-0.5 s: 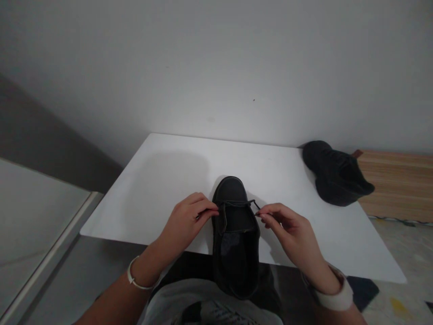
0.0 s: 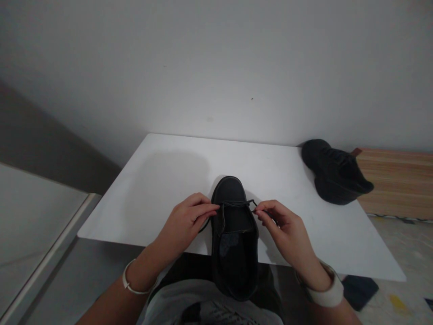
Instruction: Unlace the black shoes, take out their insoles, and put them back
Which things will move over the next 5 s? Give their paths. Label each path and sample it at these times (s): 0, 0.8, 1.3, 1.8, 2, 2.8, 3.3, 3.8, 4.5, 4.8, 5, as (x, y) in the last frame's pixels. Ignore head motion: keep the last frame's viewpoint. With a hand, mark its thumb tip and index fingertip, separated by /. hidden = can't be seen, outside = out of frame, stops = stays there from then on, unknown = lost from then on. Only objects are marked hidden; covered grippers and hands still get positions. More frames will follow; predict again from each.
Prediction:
black shoelace: (234, 204) (234, 204) (237, 204) (246, 202) (247, 199) (230, 210) (232, 204) stops
left hand: (212, 209)/(222, 209) (213, 211)/(219, 212) (226, 213)/(228, 209) (224, 216)/(229, 214) (225, 214)/(229, 213) (129, 162)/(133, 166) (219, 220)/(213, 231) (222, 232)/(219, 245) (225, 256)/(220, 259) unknown
right hand: (256, 210)/(255, 212) (258, 211)/(253, 214) (256, 213)/(250, 212) (251, 217)/(242, 216) (249, 213)/(242, 215) unknown

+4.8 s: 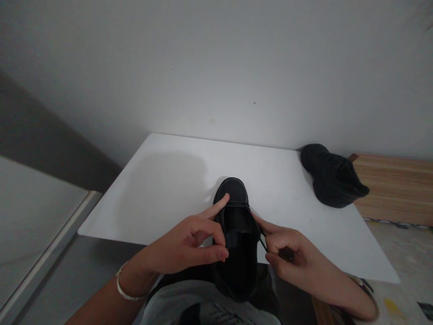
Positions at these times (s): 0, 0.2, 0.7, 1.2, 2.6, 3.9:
right hand: (262, 257)/(288, 274) (262, 247)/(270, 267) (258, 276)/(265, 304) (246, 238)/(237, 244) (342, 206)/(329, 209) (268, 219)/(265, 222)

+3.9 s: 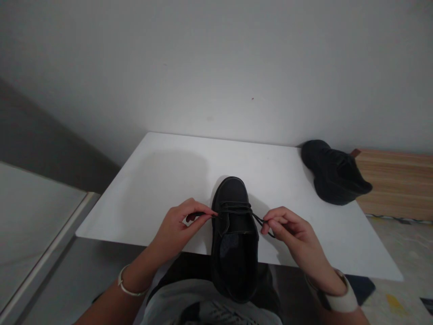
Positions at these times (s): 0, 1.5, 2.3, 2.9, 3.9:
black shoelace: (235, 209) (235, 208) (236, 208) (237, 209) (250, 221)
left hand: (208, 214)/(215, 215) (215, 216)/(221, 218) (217, 217)/(222, 220) (214, 217)/(223, 219) (236, 222)/(240, 228)
right hand: (267, 219)/(264, 221) (271, 215)/(268, 218) (265, 215)/(262, 218) (260, 220)/(256, 223) (252, 222)/(245, 226)

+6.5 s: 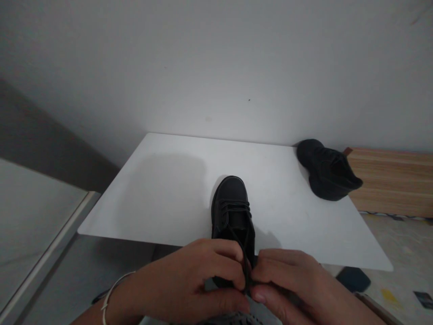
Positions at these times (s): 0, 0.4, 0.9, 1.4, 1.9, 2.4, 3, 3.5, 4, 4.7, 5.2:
black shoelace: (235, 209) (236, 209) (237, 210) (234, 207) (234, 209) (235, 209) (236, 210) (235, 210) (236, 210) (239, 210) (244, 211)
left hand: (253, 315)/(241, 315) (263, 307)/(251, 309) (218, 221)/(231, 202) (194, 190)/(195, 191) (213, 216)/(215, 216) (212, 218)/(215, 220) (211, 220)/(214, 224) (217, 218)/(222, 222) (220, 217)/(225, 222) (226, 228)/(235, 224) (232, 222)/(240, 227)
right hand: (249, 289)/(256, 310) (247, 249)/(236, 255) (287, 224)/(274, 214) (300, 208)/(290, 211) (273, 222)/(267, 219) (274, 223)/(271, 222) (271, 223)/(268, 222) (262, 224)/(259, 225) (260, 226)/(256, 226) (252, 230)/(243, 228) (272, 235)/(267, 235)

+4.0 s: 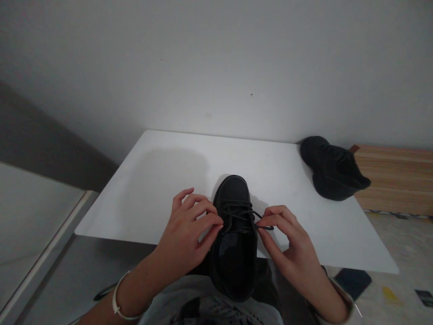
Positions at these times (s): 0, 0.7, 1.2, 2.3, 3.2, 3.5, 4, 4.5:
black shoelace: (237, 212) (240, 213) (246, 217) (244, 218) (237, 217) (237, 216) (237, 213) (240, 214)
left hand: (220, 220)/(225, 226) (227, 232)/(236, 227) (233, 229)/(242, 236) (224, 229)/(242, 218) (221, 246)/(231, 253) (223, 250)/(232, 261) (228, 266)/(236, 279) (227, 258)/(238, 263)
right hand: (262, 229)/(258, 229) (254, 234)/(245, 232) (277, 243)/(271, 246) (277, 275)/(286, 242) (276, 234)/(274, 256) (286, 237)/(282, 262) (294, 250)/(290, 273) (293, 239)/(279, 261)

